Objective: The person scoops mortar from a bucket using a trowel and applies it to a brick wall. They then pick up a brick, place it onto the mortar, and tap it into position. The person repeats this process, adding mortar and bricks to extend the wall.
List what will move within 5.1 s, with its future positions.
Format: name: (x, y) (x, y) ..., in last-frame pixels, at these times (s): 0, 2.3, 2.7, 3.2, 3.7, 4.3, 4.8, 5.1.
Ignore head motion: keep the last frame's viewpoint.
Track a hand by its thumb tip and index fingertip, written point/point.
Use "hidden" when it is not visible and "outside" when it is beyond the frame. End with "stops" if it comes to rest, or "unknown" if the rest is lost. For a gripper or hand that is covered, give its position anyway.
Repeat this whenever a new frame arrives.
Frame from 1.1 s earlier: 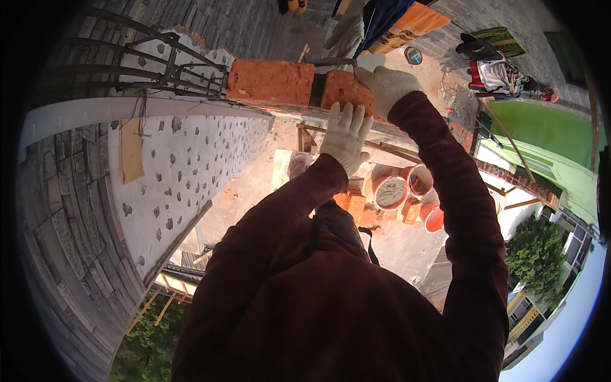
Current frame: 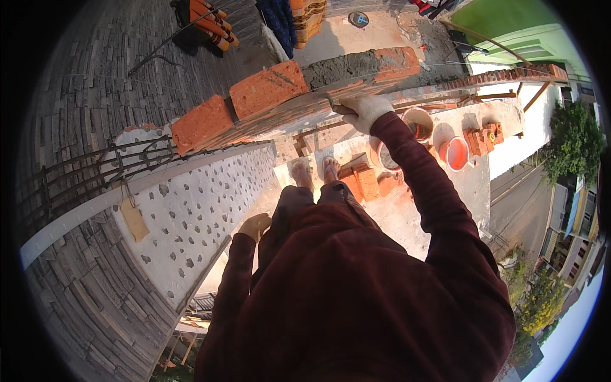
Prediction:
metal mason's trowel with wooden handle: (335, 104) (409, 164) (421, 55) (444, 131) (408, 150) (390, 160) (391, 159) (384, 154)
left hand: (268, 228)/(270, 219) (310, 207)/(306, 190) (314, 210)/(308, 195) (312, 210)/(309, 196) (302, 203)/(303, 190) stops
right hand: (344, 117)/(341, 102) (412, 195)/(416, 188) (442, 84)/(436, 69) (444, 165)/(448, 156) (407, 166)/(406, 167) (389, 174)/(390, 176) (383, 166)/(385, 166) (376, 159)/(376, 159)

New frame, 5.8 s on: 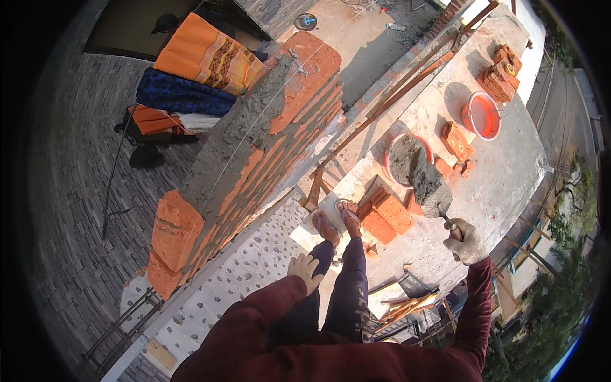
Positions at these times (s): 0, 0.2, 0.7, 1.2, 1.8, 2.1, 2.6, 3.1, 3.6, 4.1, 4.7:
metal mason's trowel with wooden handle: (434, 195) (443, 129) outside (310, 115) (274, 149) (488, 49) (274, 25) (400, 140) (268, 192) (438, 155) (411, 166)
left hand: (322, 276)/(317, 260) (327, 275)/(321, 259) (307, 281)/(298, 268) (287, 294)/(287, 286) (295, 273)/(295, 269) (285, 278)/(287, 272) (261, 279)/(265, 270) (273, 287)/(278, 290) (310, 288)/(303, 275) (314, 288)/(310, 268) (316, 288)/(314, 269)
right hand: (448, 241)/(448, 227) (500, 203)/(494, 170) (427, 40)/(412, 12) (347, 148)/(351, 167) (300, 185)/(320, 177) (512, 147)/(514, 125) (317, 12)/(321, 11) (421, 179)/(409, 197) (283, 224)/(274, 233) (441, 176)/(443, 176) (412, 182)/(415, 186)

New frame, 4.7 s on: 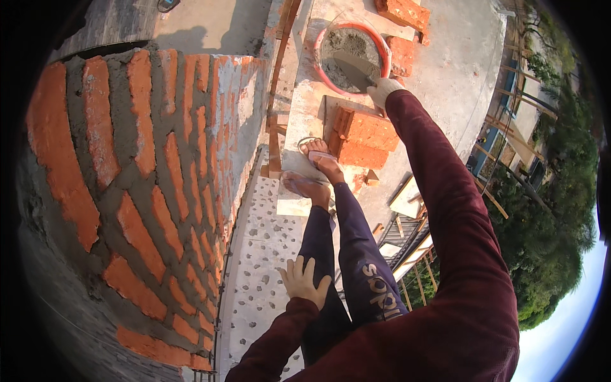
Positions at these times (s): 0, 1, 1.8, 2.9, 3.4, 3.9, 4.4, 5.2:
metal mason's trowel with wooden handle: (357, 71) (352, 74) hidden hidden hidden hidden hidden (133, 132)
left hand: (327, 278)/(312, 260) (319, 279)/(307, 261) (298, 298)/(280, 283) (297, 290)/(290, 279) (293, 297)/(288, 285) (299, 298)/(294, 287) (285, 305)/(286, 296) (281, 323)/(277, 312)
right hand: (370, 89)/(377, 91) (349, 103)/(355, 102) outside unknown

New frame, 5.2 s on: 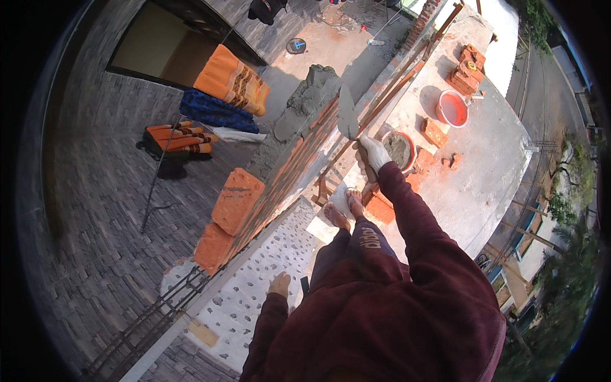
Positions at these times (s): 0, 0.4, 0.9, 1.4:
metal mason's trowel with wooden handle: (347, 118) (347, 44) (305, 72) (422, 137)
left hand: (287, 275)/(284, 272) (309, 251)/(307, 248) (308, 252)/(307, 249) (325, 258)/(321, 250)
right hand: (363, 137)/(358, 148) (387, 61)/(386, 54) (360, 75)/(345, 64) (426, 169)/(431, 166)

